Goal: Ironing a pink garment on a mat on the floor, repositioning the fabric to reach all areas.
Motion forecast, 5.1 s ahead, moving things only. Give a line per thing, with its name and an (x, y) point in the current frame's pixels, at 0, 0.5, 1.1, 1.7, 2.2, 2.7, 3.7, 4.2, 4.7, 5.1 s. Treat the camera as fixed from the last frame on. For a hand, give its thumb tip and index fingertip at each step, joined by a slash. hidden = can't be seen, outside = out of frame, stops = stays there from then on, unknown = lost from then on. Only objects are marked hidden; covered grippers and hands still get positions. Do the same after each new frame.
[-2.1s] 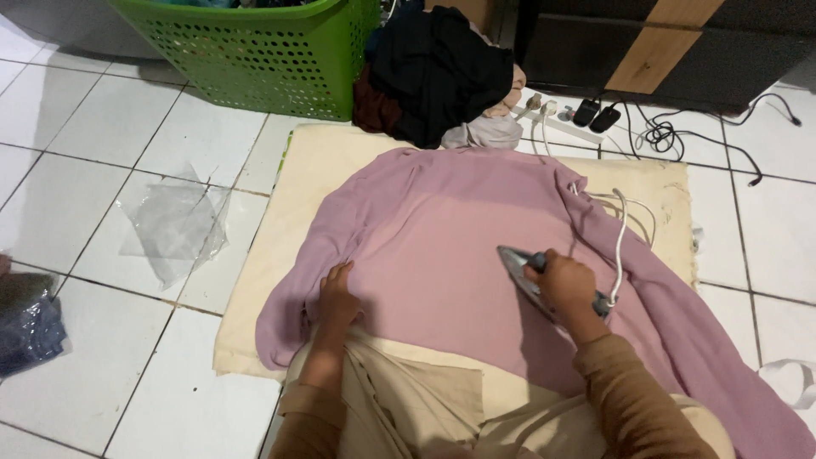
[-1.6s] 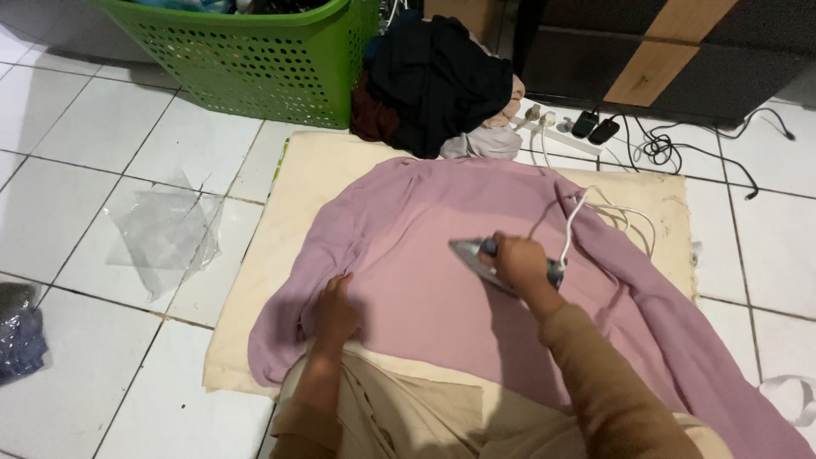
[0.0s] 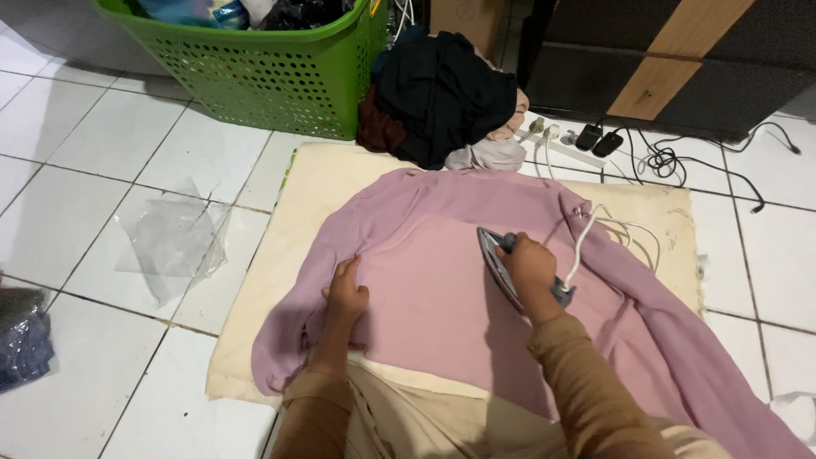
gray electric iron: (516, 270) (487, 346) (423, 336) (548, 321) (518, 380) (475, 370) (550, 327) (457, 308) (475, 314) (562, 310)
left hand: (362, 290)/(360, 258) (368, 310)/(344, 287) (348, 318)/(343, 303) (346, 320)/(342, 311) (354, 335)/(342, 314) (349, 333)/(342, 314) (350, 337)/(344, 319) (348, 335)/(346, 323) (351, 332)/(342, 321) (352, 330)/(339, 316)
right hand: (494, 254)/(516, 252) (464, 351)/(477, 331) (401, 350)/(409, 326) (525, 313)/(546, 304) (498, 383)/(511, 364) (453, 374)/(464, 355) (523, 310)/(547, 308) (443, 304)/(454, 289) (461, 307)/(474, 296) (534, 281)/(557, 281)

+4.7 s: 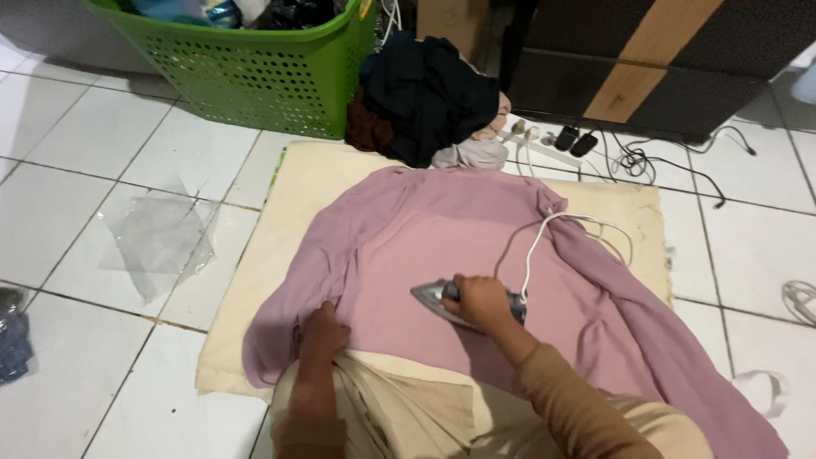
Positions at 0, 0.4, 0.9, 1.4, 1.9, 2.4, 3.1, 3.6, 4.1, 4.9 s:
gray electric iron: (467, 303) (555, 301) (707, 226) (696, 203) (718, 211) stops
pink garment: (459, 278) (459, 278) (459, 278) (459, 278) (459, 278) (473, 280) (478, 332) (451, 332) (475, 310) (492, 319)
left hand: (342, 327)/(333, 316) (342, 325)/(329, 313) (348, 327)/(330, 304) (347, 325)/(333, 311) (353, 304)/(347, 286) (378, 321)/(379, 313) (490, 430)/(487, 405) (364, 282)/(356, 268) (260, 214)/(275, 197) (65, 174)/(86, 149)
right hand: (451, 300)/(464, 289) (521, 273)/(543, 272) (716, 206)/(713, 228) (698, 211)/(689, 218) (686, 233)/(720, 243) (612, 274)/(617, 268) (794, 349)/(795, 355) (516, 271)/(518, 264) (630, 244)/(619, 248) outside

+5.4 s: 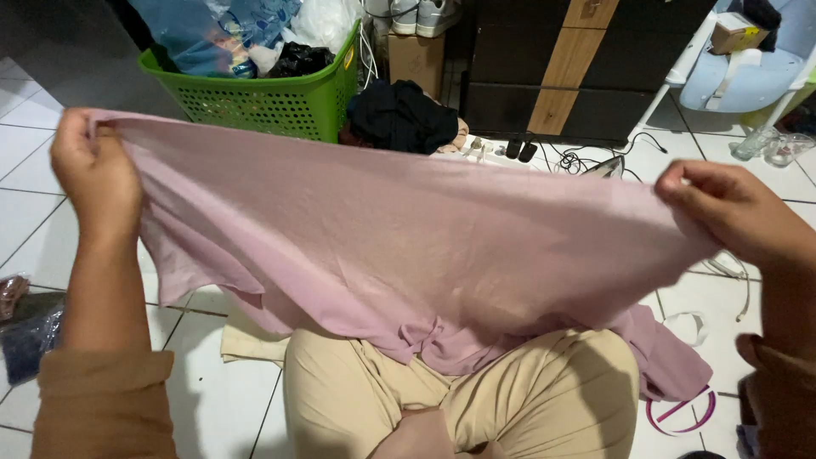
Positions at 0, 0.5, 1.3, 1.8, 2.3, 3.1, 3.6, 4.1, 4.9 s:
gray electric iron: (608, 171) (608, 171) (608, 171) (608, 171) (608, 171) (608, 171) (567, 188) (524, 135) (421, 243)
pink garment: (421, 242) (449, 181) (434, 311) (435, 303) (436, 281) (429, 298) (429, 279) (431, 291) (427, 295)
left hand: (100, 132)/(111, 125) (88, 9)/(93, 11) (292, 222)/(294, 221) (307, 219)/(301, 215) (366, 318)/(380, 290) (329, 326)/(330, 329) (382, 322)/(384, 300) (381, 358)/(376, 348) (381, 353)/(374, 343)

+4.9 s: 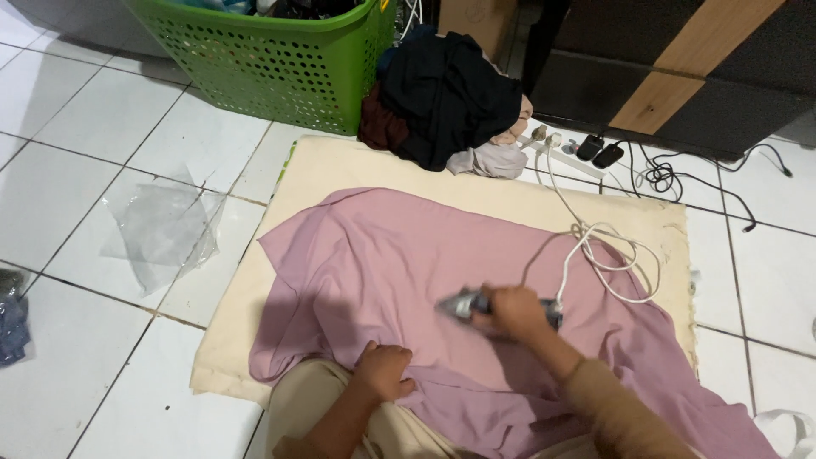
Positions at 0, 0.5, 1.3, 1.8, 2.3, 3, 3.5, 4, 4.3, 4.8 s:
gray electric iron: (497, 311) (529, 268) (466, 270) (455, 238) (446, 226) (538, 289) (523, 280) (435, 288) (452, 261) (434, 244)
left hand: (408, 384)/(400, 367) (413, 352)/(393, 356) (377, 338)/(372, 336) (383, 338)/(373, 340) (384, 337)/(373, 338) (433, 386)/(432, 365) (421, 384)/(419, 375) (384, 323)/(368, 325) (378, 328)/(370, 329) (373, 329)/(368, 332)
right hand: (474, 313)/(493, 300) (505, 256)/(523, 252) (447, 271)/(460, 260) (437, 232)/(455, 226) (428, 220)/(447, 216) (513, 264)/(535, 266) (498, 272)/(517, 263) (423, 286)/(434, 266) (434, 249)/(453, 241) (420, 240)/(436, 229)

